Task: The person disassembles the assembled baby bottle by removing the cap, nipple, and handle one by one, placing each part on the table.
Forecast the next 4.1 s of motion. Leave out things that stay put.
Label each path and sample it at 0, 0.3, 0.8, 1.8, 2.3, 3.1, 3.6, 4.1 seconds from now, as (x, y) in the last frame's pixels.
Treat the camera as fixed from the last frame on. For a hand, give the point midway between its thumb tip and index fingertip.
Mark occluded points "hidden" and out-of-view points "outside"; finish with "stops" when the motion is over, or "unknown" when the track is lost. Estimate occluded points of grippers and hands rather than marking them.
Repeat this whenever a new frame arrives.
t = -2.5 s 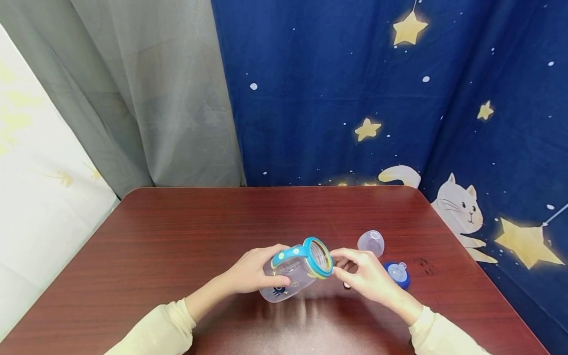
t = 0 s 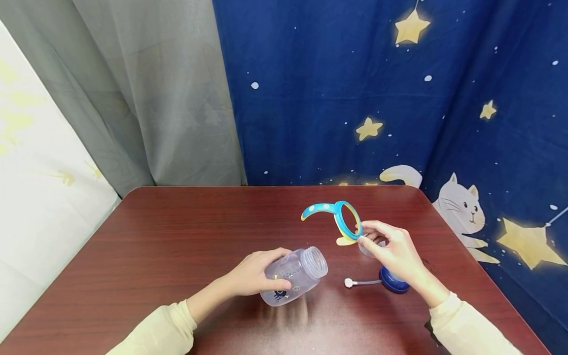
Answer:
blue and yellow bottle handle: (339, 217) (344, 210) (344, 204) (346, 194) (344, 186) (335, 185) (331, 189) (323, 196)
right hand: (354, 236) (357, 231) (358, 225) (359, 214) (356, 206) (348, 202) (343, 204) (335, 211)

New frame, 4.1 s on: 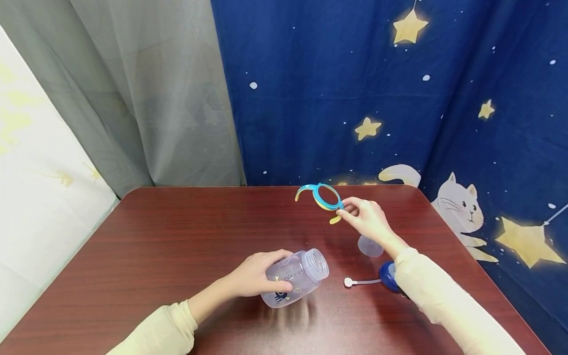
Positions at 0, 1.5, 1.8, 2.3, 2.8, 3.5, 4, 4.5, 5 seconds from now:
blue and yellow bottle handle: (322, 196) (315, 210) (316, 211) (315, 213) (316, 214) (318, 215) (316, 222) stops
right hand: (334, 210) (324, 222) (325, 223) (324, 225) (324, 227) (327, 227) stops

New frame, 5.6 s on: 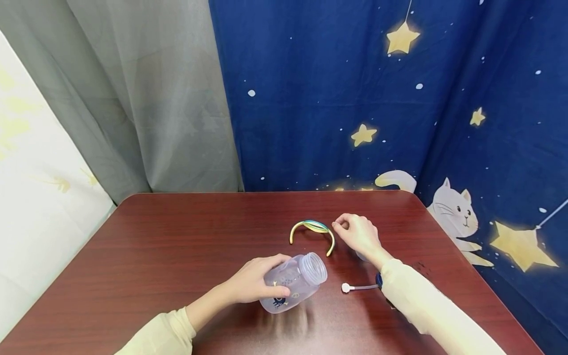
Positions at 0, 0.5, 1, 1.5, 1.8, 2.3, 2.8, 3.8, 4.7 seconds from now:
clear plastic baby bottle: (293, 283) (292, 283) (291, 282) (290, 275) (289, 273) (291, 269) (292, 268) (294, 264) (297, 261)
left hand: (288, 278) (287, 278) (286, 277) (284, 272) (284, 269) (285, 267) (284, 267) (288, 262) (291, 260)
right hand: (329, 225) (328, 228) (329, 232) (338, 229) (340, 228) (341, 229) (340, 233) (336, 239) (334, 242)

